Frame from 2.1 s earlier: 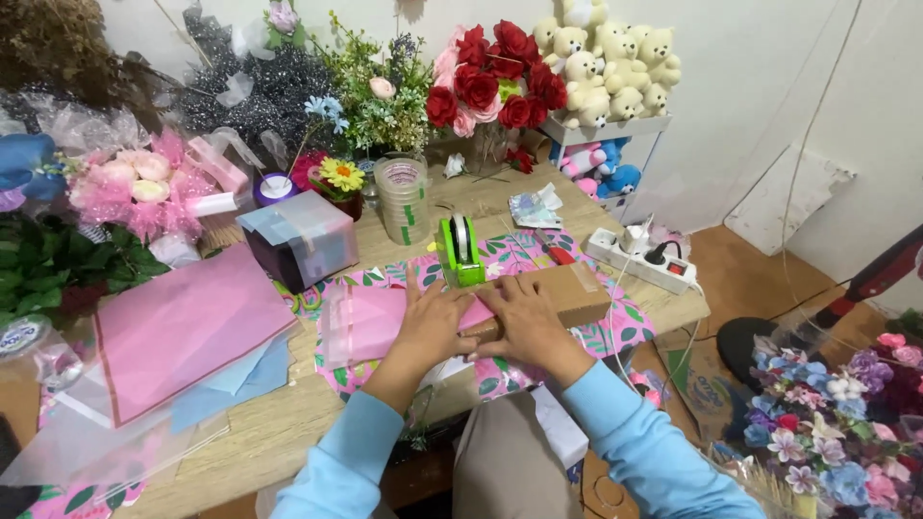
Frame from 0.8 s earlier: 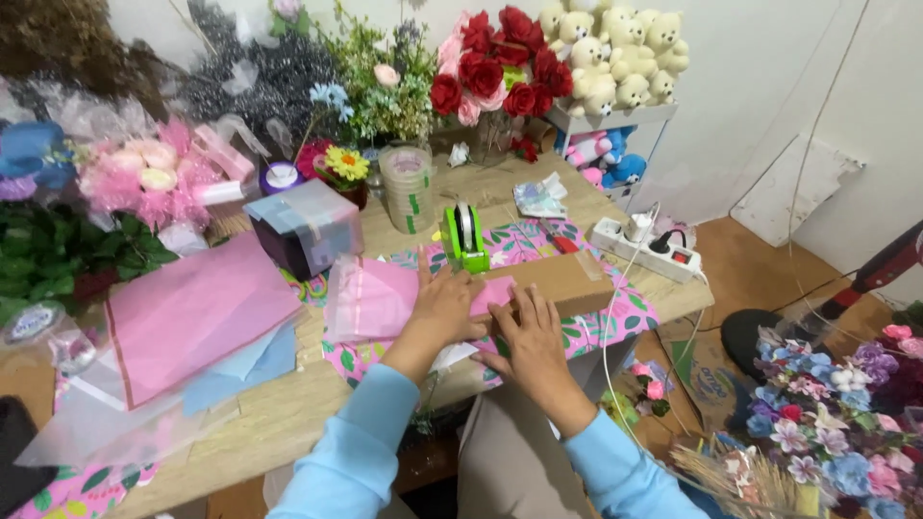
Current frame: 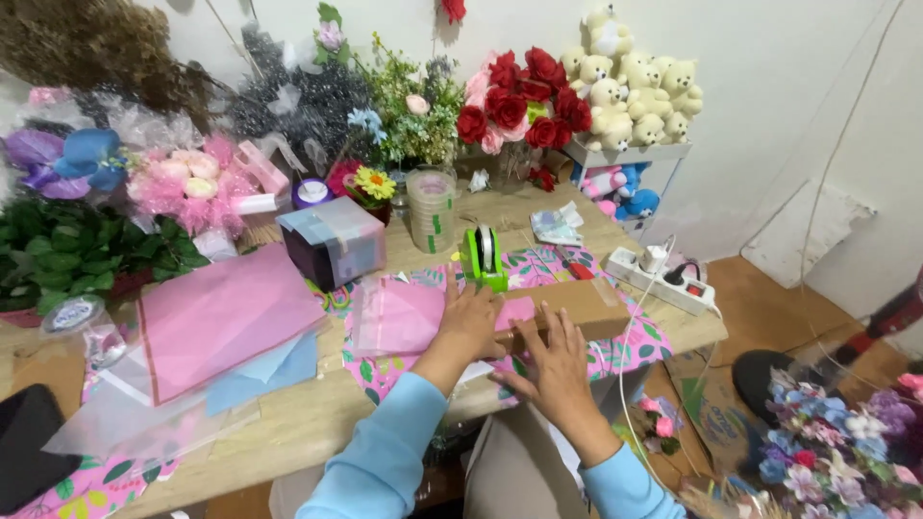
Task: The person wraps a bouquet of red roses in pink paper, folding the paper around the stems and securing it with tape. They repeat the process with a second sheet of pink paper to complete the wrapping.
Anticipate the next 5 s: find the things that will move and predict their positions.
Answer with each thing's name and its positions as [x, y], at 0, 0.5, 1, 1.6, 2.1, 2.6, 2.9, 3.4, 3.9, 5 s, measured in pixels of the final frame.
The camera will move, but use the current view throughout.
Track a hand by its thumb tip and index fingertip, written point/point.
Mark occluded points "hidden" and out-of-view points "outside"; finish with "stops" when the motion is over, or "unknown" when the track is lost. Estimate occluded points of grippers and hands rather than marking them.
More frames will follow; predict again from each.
cardboard rose bouquet holder: [570, 308] [570, 308] [570, 308] [570, 309] [588, 308] [581, 307] [585, 309] [588, 308] [588, 308] [571, 313]
left hand: [507, 353]/[501, 299] [503, 355]/[503, 297] [499, 353]/[499, 302] [503, 364]/[502, 295] [491, 358]/[495, 322] [480, 351]/[474, 320] [483, 347]/[473, 323] [457, 299]/[457, 288] [470, 286]/[470, 276] [486, 347]/[490, 324]
right hand: [494, 375]/[516, 317] [490, 376]/[513, 316] [492, 377]/[511, 320] [499, 390]/[513, 330] [523, 302]/[519, 277] [496, 283]/[496, 273] [490, 286]/[491, 275] [487, 269]/[496, 280] [483, 272]/[490, 277] [500, 313]/[507, 327]

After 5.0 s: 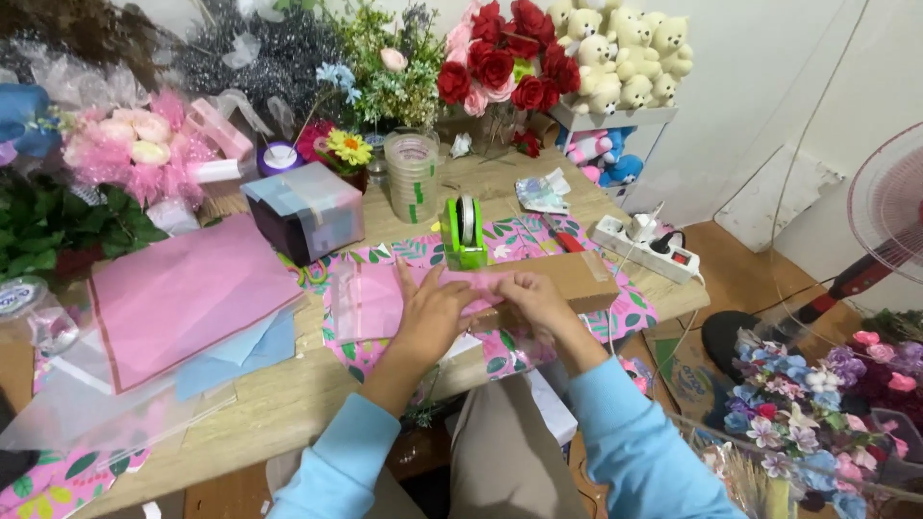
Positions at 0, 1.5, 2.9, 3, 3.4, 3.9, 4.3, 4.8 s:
right hand: [492, 286]/[500, 300] [485, 268]/[499, 266] [468, 257]/[484, 245] [473, 264]/[486, 254] [482, 276]/[488, 266] [500, 287]/[481, 279] [494, 312]/[476, 282] [495, 310]/[480, 292]

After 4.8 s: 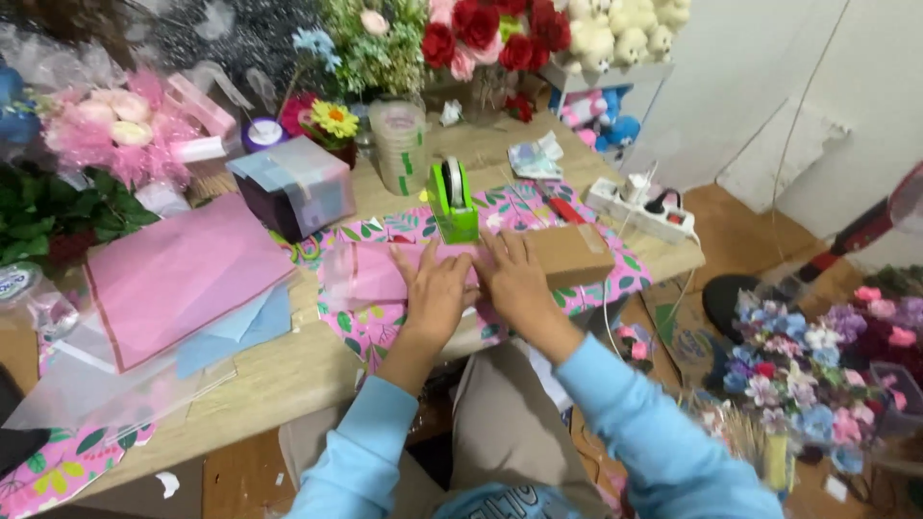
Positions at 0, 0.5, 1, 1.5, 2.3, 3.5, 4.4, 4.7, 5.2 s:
cardboard rose bouquet holder: [562, 257] [554, 254] [553, 253] [552, 254] [555, 255] [434, 247] [413, 254] [404, 259] [403, 259]
folded pink wrapping sheet: [375, 272] [377, 265] [379, 263] [385, 260] [385, 263] [380, 1] [330, 56] [308, 49] [314, 42]
left hand: [476, 297]/[467, 268] [475, 293]/[468, 260] [475, 294]/[469, 260] [476, 294]/[479, 246] [478, 295]/[479, 238] [432, 265]/[383, 223] [204, 8]/[175, 6] [249, 16]/outside outside
right hand: [489, 279]/[473, 262] [492, 292]/[475, 269] [507, 303]/[487, 273] [514, 299]/[492, 276] [518, 310]/[503, 264] [462, 261]/[466, 198] [428, 252]/[427, 213] [418, 257]/[416, 219] [416, 256]/[417, 217]

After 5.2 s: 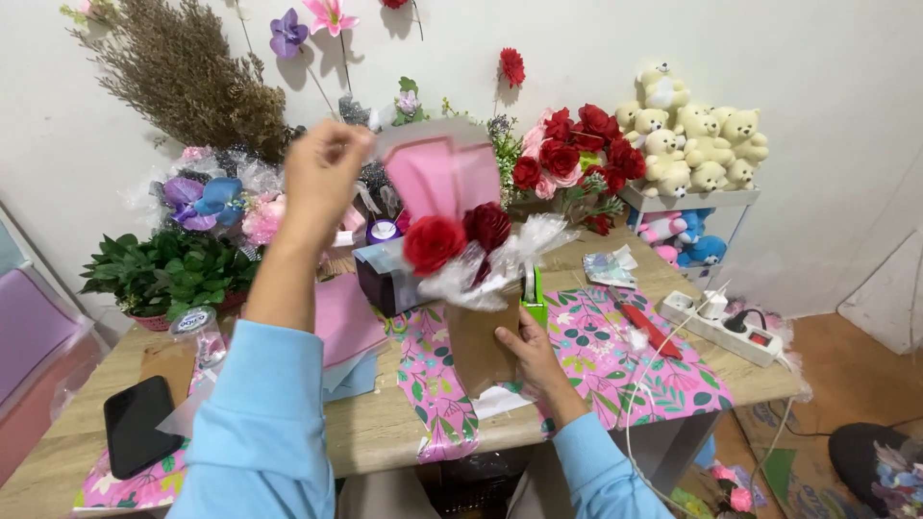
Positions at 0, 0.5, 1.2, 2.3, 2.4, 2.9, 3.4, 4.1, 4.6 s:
cardboard rose bouquet holder: [482, 334] [484, 329] [470, 298] [418, 280] [416, 282] [439, 299] [470, 294] [465, 294] [461, 291]
folded pink wrapping sheet: [440, 173] [450, 174] [438, 150] [374, 142] [366, 143] [388, 142] [451, 143] stops
pink wrapping sheet with border: [340, 317] [340, 317] [340, 317] [340, 317] [340, 317] [340, 317] [340, 317] [340, 317] [289, 331]
left hand: [373, 137]/[373, 142] [387, 141]/[389, 144] [477, 340]/[445, 303] [422, 319]/[394, 293] [422, 319]/[393, 294] [442, 341]/[416, 313] [467, 329]/[442, 296] [458, 355]/[434, 321] [353, 352]/[360, 346]
right hand: [493, 333]/[497, 301] [494, 332]/[501, 301] [476, 335]/[490, 296] [496, 255]/[497, 242] [492, 254]/[496, 239] [476, 296]/[477, 278] [481, 342]/[497, 308] [484, 344]/[510, 303] [514, 333]/[517, 318]

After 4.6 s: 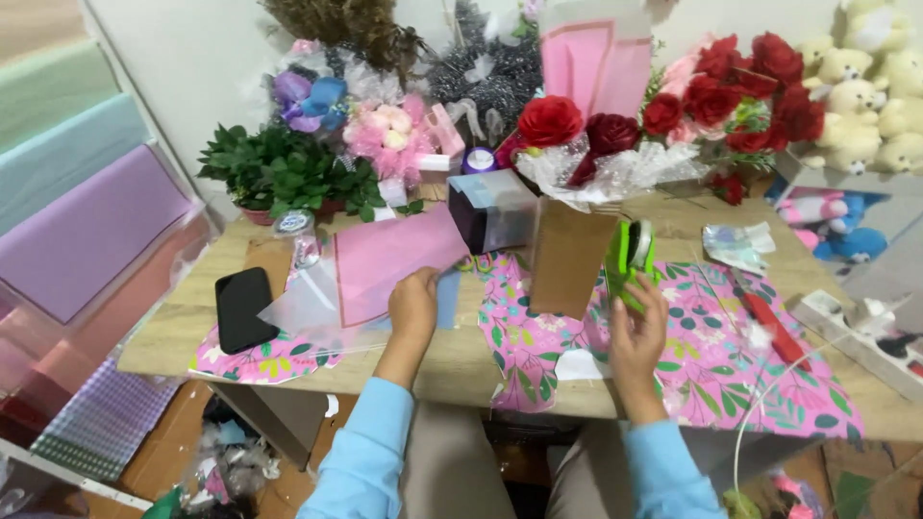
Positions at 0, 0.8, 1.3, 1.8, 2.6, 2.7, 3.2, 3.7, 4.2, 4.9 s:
pink wrapping sheet with border: [395, 257] [471, 328] [545, 352] [567, 372] [561, 389] [552, 383] [529, 377] [524, 457] [601, 384] [616, 385]
translucent white wrapping sheet: [310, 306] [310, 306] [348, 286] stops
left hand: [433, 280]/[440, 276] [440, 411]/[456, 404] [380, 335]/[399, 319] [401, 279]/[419, 255] [573, 415]/[468, 358] [551, 391]/[428, 350] [472, 299]/[443, 251] [655, 409]/[691, 361] [564, 434]/[549, 365] [534, 406]/[530, 351]
right hand: [615, 300]/[622, 285] [536, 350]/[542, 339] [621, 360]/[628, 374] [652, 383]/[667, 386] [599, 433]/[575, 404] [601, 433]/[579, 407] [629, 412]/[732, 382] [525, 471]/[546, 405] [605, 403]/[631, 392] [691, 410]/[763, 337]

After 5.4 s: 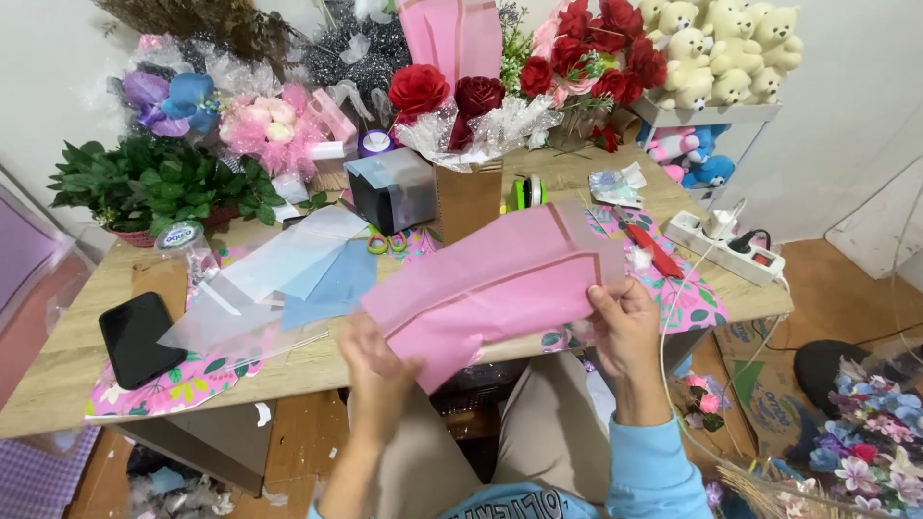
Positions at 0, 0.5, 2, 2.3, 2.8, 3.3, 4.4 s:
pink wrapping sheet with border: [490, 291] [502, 313] [530, 312] [524, 328] [515, 351] [534, 346] [538, 330]
left hand: [420, 358]/[373, 324] [435, 390]/[372, 324] [460, 311]/[441, 269] [475, 297]/[470, 257] [460, 281]/[486, 320] [473, 261]/[509, 248] [482, 313]/[509, 282]
right hand: [595, 291]/[604, 294] [597, 296]/[623, 279] [542, 355]/[551, 333] [538, 371]/[535, 346] [542, 388]/[534, 359] [539, 366]/[532, 340] [519, 369]/[511, 349]

